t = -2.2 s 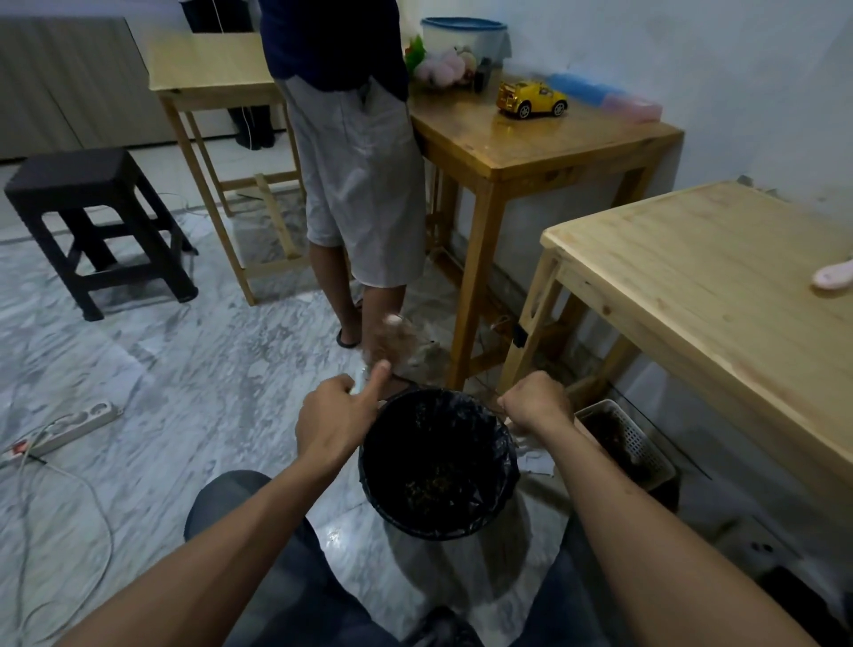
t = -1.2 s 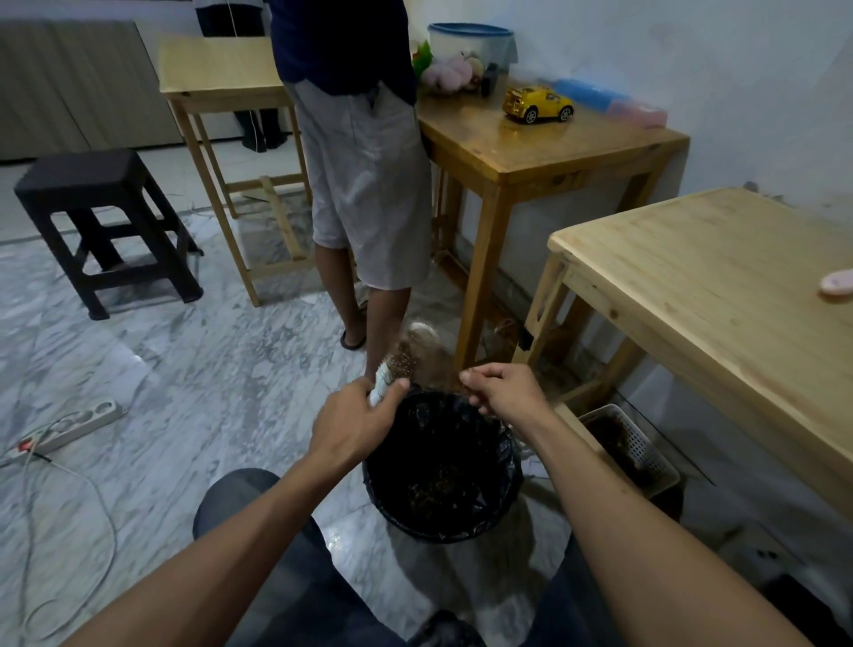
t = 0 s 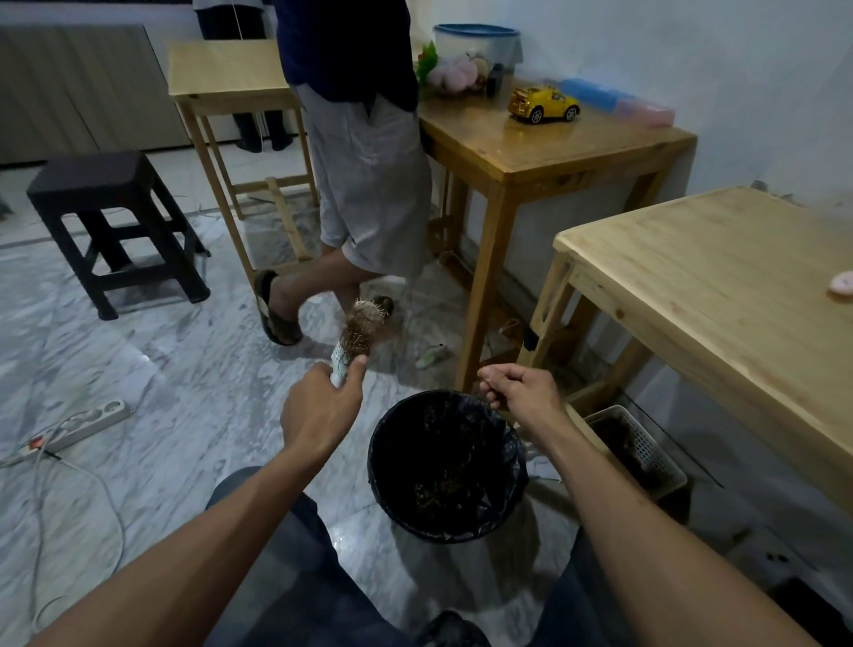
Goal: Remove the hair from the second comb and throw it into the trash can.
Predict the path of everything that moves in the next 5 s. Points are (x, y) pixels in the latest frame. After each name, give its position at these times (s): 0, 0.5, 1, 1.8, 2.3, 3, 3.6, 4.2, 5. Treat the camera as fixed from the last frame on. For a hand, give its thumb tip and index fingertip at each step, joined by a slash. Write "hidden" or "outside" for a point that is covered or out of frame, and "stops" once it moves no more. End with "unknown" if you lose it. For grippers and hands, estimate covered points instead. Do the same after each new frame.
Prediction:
light blue hairbrush: (346, 352) (395, 369) (348, 367) (373, 360) (363, 342) (386, 363) (336, 336) (401, 351) (400, 363)
clump of brown hair: (360, 334) (418, 354) (365, 351) (391, 350) (383, 331) (416, 359) (354, 319) (425, 339) (428, 353)
left hand: (360, 353)/(340, 392) (406, 377)/(376, 394) (360, 372)/(332, 396) (368, 378)/(359, 395) (361, 363)/(352, 385) (383, 379)/(374, 391) (342, 355)/(338, 375) (395, 369)/(381, 387) (391, 383)/(385, 384)
right hand: (485, 374)/(478, 378) (445, 353)/(444, 361) (499, 368)/(489, 375) (480, 385)/(477, 397) (488, 410)/(472, 397) (444, 390)/(444, 391) (475, 399)/(474, 405) (433, 375)/(432, 375) (456, 355)/(455, 360)

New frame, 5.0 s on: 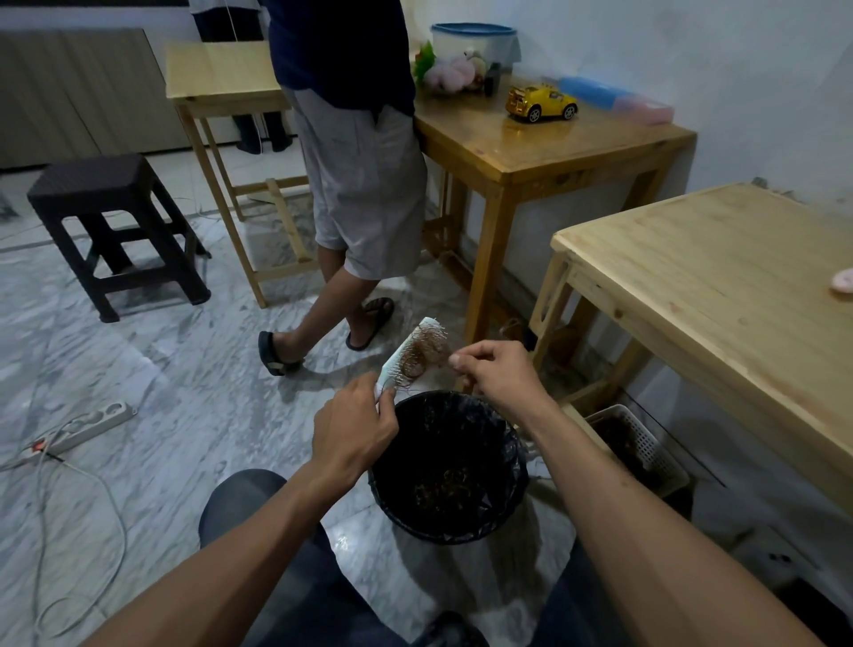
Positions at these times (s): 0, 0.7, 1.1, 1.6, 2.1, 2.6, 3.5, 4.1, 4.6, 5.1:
light blue hairbrush: (397, 365) (382, 356) (392, 359) (375, 353) (407, 354) (407, 356) (412, 361) (393, 361) (402, 368) (393, 360)
clump of brown hair: (425, 355) (401, 344) (421, 355) (453, 418) (426, 412) (421, 429) (450, 480) hidden hidden hidden
left hand: (388, 385)/(382, 386) (374, 376)/(364, 391) (382, 379)/(372, 387) (370, 371)/(360, 385) (398, 371)/(386, 381) (398, 374)/(387, 384) (397, 385)/(397, 383) (379, 384)/(378, 391) (384, 389)/(387, 380) (376, 382)/(373, 371)
right hand: (454, 357)/(452, 362) (479, 394)/(472, 365) (454, 365)/(452, 373) (476, 412)/(471, 395) (436, 377)/(431, 373) (441, 411)/(449, 355) (437, 370)/(437, 371) (474, 421)/(461, 403) (456, 375)/(452, 376) (469, 401)/(457, 393)

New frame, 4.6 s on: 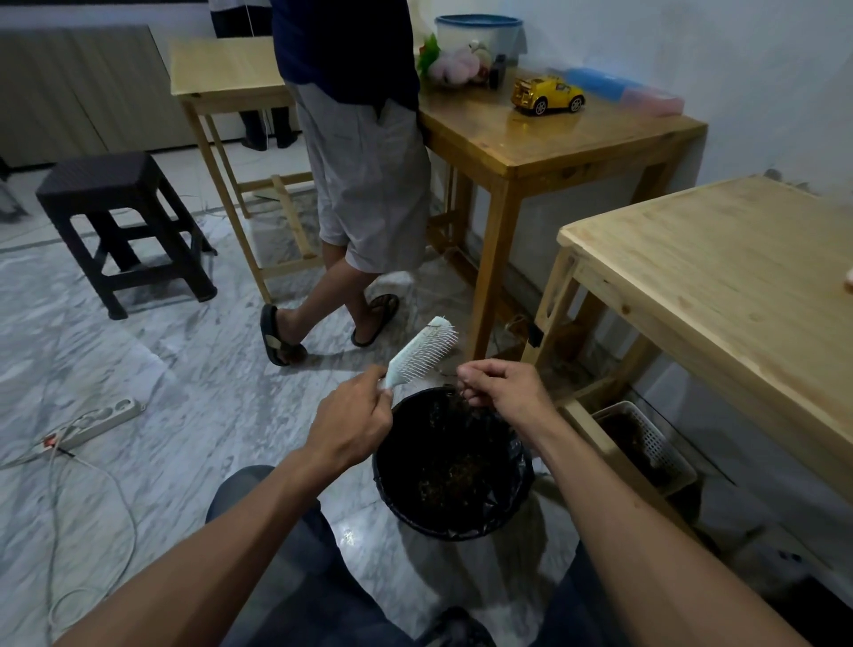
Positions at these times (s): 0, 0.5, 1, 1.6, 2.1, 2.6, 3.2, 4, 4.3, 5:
light blue hairbrush: (407, 364) (397, 357) (407, 368) (418, 381) (392, 370) (406, 365) (404, 357) (418, 371) (422, 369) (425, 377)
left hand: (388, 386)/(391, 377) (380, 379)/(378, 368) (388, 392)/(388, 378) (397, 408)/(396, 388) (375, 390)/(377, 382) (392, 387)/(396, 401) (392, 375)/(388, 350) (404, 389)/(393, 359) (407, 384)/(411, 379) (407, 403)/(405, 405)
right hand: (461, 371)/(457, 373) (474, 398)/(461, 390) (453, 341)/(463, 314) (463, 348)/(458, 352) (491, 359)/(485, 393) (458, 353)/(457, 357) (452, 372)/(448, 374) (450, 375)/(448, 355) (468, 344)/(474, 330) (458, 347)/(460, 341)

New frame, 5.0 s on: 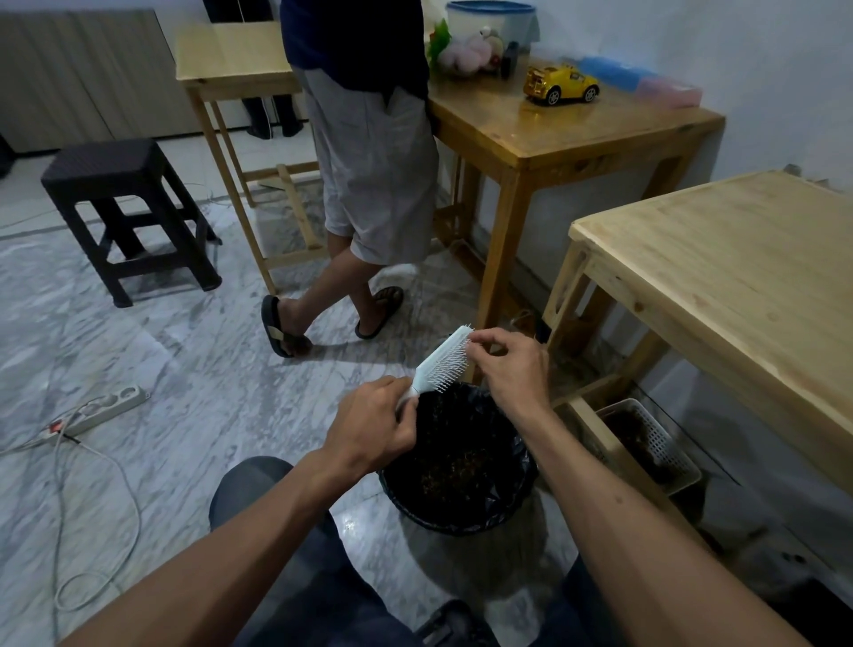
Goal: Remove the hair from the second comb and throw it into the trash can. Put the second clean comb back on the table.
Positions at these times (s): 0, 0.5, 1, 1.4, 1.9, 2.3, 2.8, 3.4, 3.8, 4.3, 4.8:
light blue hairbrush: (431, 372) (443, 362) (424, 368) (417, 361) (423, 356) (418, 351) (392, 317) (415, 326) (479, 284) (834, 206) outside
left hand: (413, 399)/(410, 400) (431, 393)/(424, 398) (412, 388)/(405, 403) (403, 384)/(394, 396) (409, 371)/(408, 353) (400, 369)/(405, 358) (382, 344)/(368, 327) (408, 352)/(402, 350) (466, 331)/(458, 311) (813, 260)/(790, 215) outside
right hand: (465, 342)/(467, 336) (477, 328)/(476, 328) (492, 330)/(480, 339) (516, 341)/(497, 339) (457, 367)/(445, 375) (489, 364)/(473, 372) (482, 424)/(464, 393) (449, 314)/(445, 325) (499, 263)/(497, 268) outside outside

